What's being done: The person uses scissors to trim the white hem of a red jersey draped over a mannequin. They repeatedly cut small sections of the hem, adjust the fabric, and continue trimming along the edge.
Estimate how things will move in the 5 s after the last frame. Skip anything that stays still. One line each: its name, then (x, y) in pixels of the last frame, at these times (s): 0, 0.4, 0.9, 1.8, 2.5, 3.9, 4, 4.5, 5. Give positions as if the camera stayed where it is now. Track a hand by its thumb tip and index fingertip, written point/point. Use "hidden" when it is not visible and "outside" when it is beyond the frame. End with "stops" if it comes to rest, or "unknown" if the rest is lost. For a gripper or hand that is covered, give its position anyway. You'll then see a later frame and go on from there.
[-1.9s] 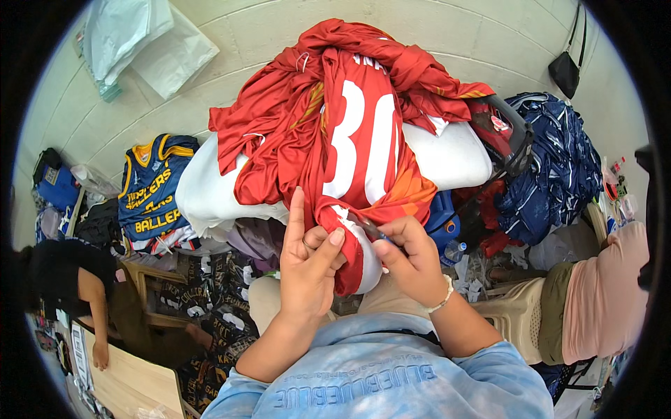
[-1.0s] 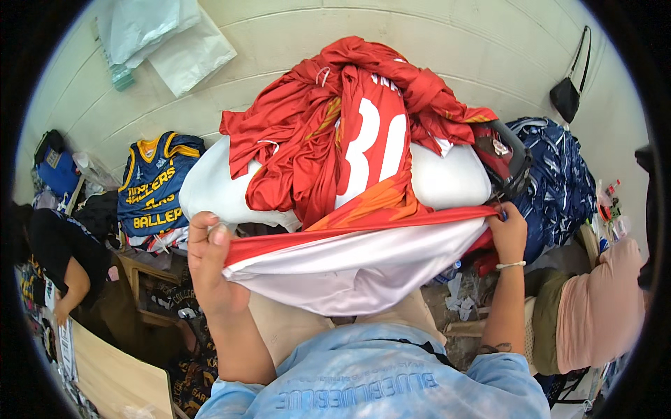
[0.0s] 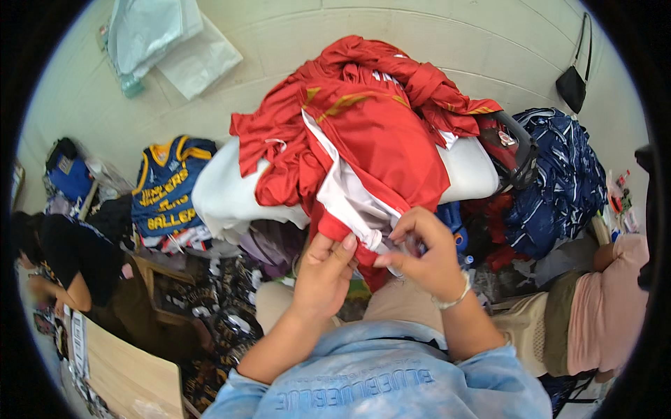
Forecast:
red jersey with number 30: (367, 162) (387, 161) stops
blue thread snips: (407, 245) (437, 248) (411, 248) (407, 249) (407, 248) (423, 238) (421, 239) (407, 252) (405, 250)
left hand: (350, 240)/(354, 211) (377, 231)/(365, 196) (367, 240)/(342, 194) (376, 240)/(350, 193) (382, 240)/(354, 194) (382, 247)/(364, 202) (374, 238)/(356, 197) (372, 231)/(347, 187) (372, 238)/(347, 188)
right hand: (376, 262)/(396, 236) (415, 255)/(425, 233) (397, 266)/(402, 230) (395, 265)/(412, 241) (396, 262)/(410, 245) (394, 251)/(400, 234) (396, 249)/(401, 234) (398, 264)/(409, 251) (395, 263)/(408, 249)

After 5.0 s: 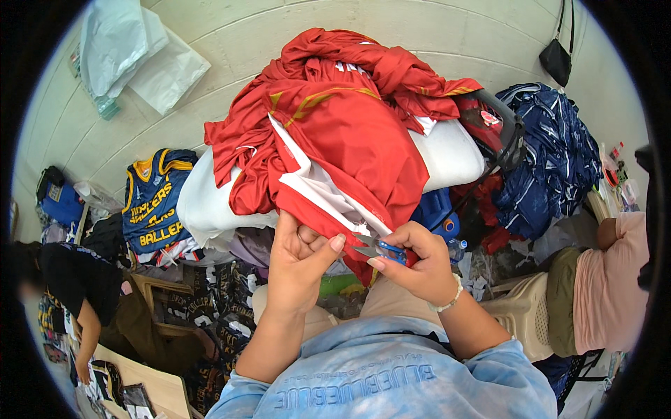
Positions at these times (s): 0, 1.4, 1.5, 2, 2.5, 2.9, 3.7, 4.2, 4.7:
blue thread snips: (383, 249) (379, 243) (379, 243) (384, 241) (381, 250) (380, 251) (382, 246) (410, 224) (385, 252)
left hand: (343, 242)/(315, 190) (348, 247)/(319, 194) (349, 246)/(321, 195) (352, 244)/(322, 194) (334, 228)/(312, 192) (344, 240)/(317, 193) (352, 248)/(327, 200) (336, 228)/(297, 181) (338, 231)/(292, 180)
right hand: (373, 264)/(386, 248) (368, 257)/(379, 245) (369, 258)/(380, 246) (372, 252)/(381, 245) (372, 266)/(384, 251) (368, 267)/(383, 248) (371, 260)/(385, 246) (415, 216)/(404, 220) (377, 271)/(386, 248)

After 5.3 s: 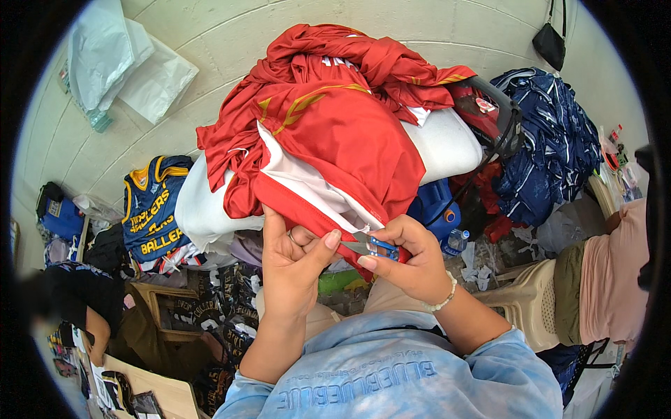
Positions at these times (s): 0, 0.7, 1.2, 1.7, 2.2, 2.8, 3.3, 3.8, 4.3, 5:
blue thread snips: (373, 247) (373, 243) (374, 243) (388, 243) (377, 246) (371, 243) (371, 243) (372, 243) (383, 250) (379, 246)
left hand: (336, 236)/(289, 184) (335, 235)/(291, 185) (339, 243)/(290, 186) (315, 219)/(275, 176) (322, 226)/(282, 181) (322, 230)/(283, 183) (327, 229)/(284, 182) (330, 236)/(287, 188) (328, 227)/(285, 183) (332, 229)/(289, 183)

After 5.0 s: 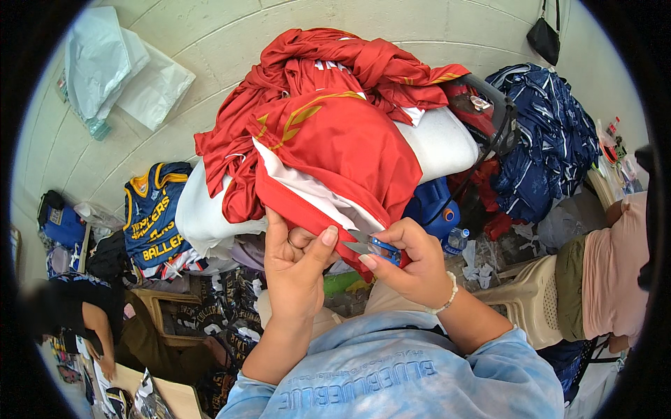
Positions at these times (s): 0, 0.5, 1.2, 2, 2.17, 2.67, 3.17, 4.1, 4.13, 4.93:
left hand: (327, 231)/(285, 187) (329, 239)/(282, 192) (335, 241)/(286, 191) (337, 241)/(287, 191) (337, 243)/(288, 193) (342, 243)/(292, 192) (338, 230)/(290, 185) (336, 235)/(289, 189) (336, 235)/(289, 189) (341, 236)/(296, 191)
right hand: (365, 264)/(379, 245) (358, 262)/(374, 239) (359, 259)/(374, 239) (365, 264)/(378, 243) (363, 263)/(377, 242) (363, 257)/(378, 242) (368, 260)/(379, 247) (367, 261)/(378, 240) (366, 259)/(376, 238) (364, 248)/(374, 231)

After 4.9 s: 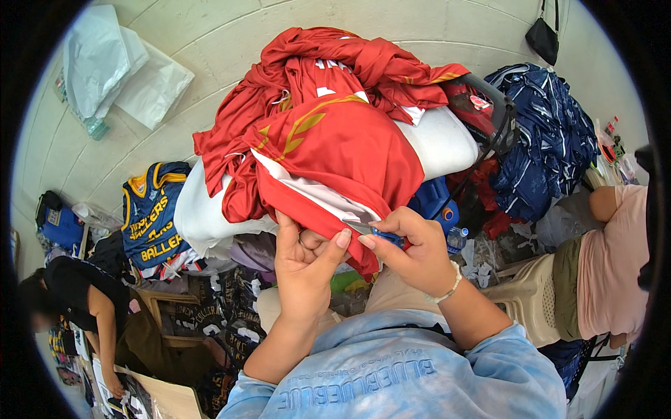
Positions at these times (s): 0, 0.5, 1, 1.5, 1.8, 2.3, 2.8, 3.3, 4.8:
left hand: (343, 235)/(297, 189) (323, 224)/(282, 183) (326, 228)/(283, 186) (330, 231)/(284, 189) (337, 236)/(290, 191) (328, 222)/(282, 184) (325, 226)/(282, 186) (328, 230)/(280, 190) (326, 230)/(274, 195)
right hand: (366, 247)/(376, 230) (370, 258)/(378, 239) (367, 255)/(378, 237) (358, 251)/(371, 234) (360, 247)/(373, 235) (363, 254)/(370, 238) (360, 253)/(372, 232) (356, 252)/(369, 232) (354, 259)/(371, 234)

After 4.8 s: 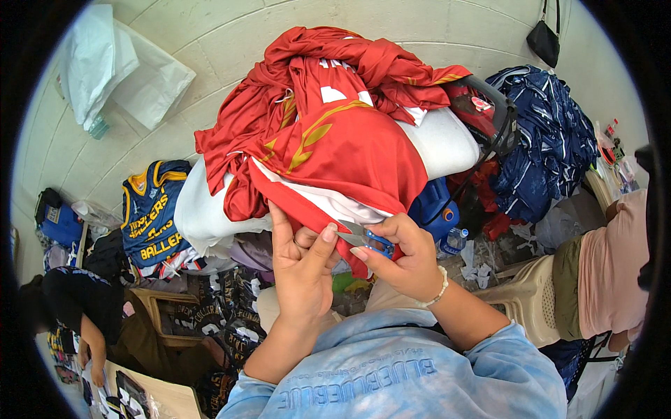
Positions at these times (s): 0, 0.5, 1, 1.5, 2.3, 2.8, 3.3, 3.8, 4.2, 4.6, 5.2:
blue thread snips: (370, 240) (371, 237) (377, 237) (386, 236) (375, 239) (372, 253) (382, 250) (375, 252) (374, 248) stops
left hand: (330, 228)/(277, 194) (333, 231)/(280, 193) (338, 232)/(294, 193) (334, 227)/(294, 190) (335, 233)/(286, 198) (332, 242)/(331, 217) (331, 239)/(322, 213) (337, 245)/(331, 219) (340, 245)/(332, 217) (339, 243)/(326, 211) (336, 237)/(319, 202)
right hand: (357, 258)/(374, 233) (358, 252)/(374, 233) (360, 251)/(370, 237) (374, 255)/(384, 238) (363, 254)/(375, 235) (364, 266)/(369, 253) (373, 264)/(386, 245) (364, 269)/(380, 245) (362, 263)/(378, 245) (363, 263)/(373, 249) (365, 258)/(377, 240)

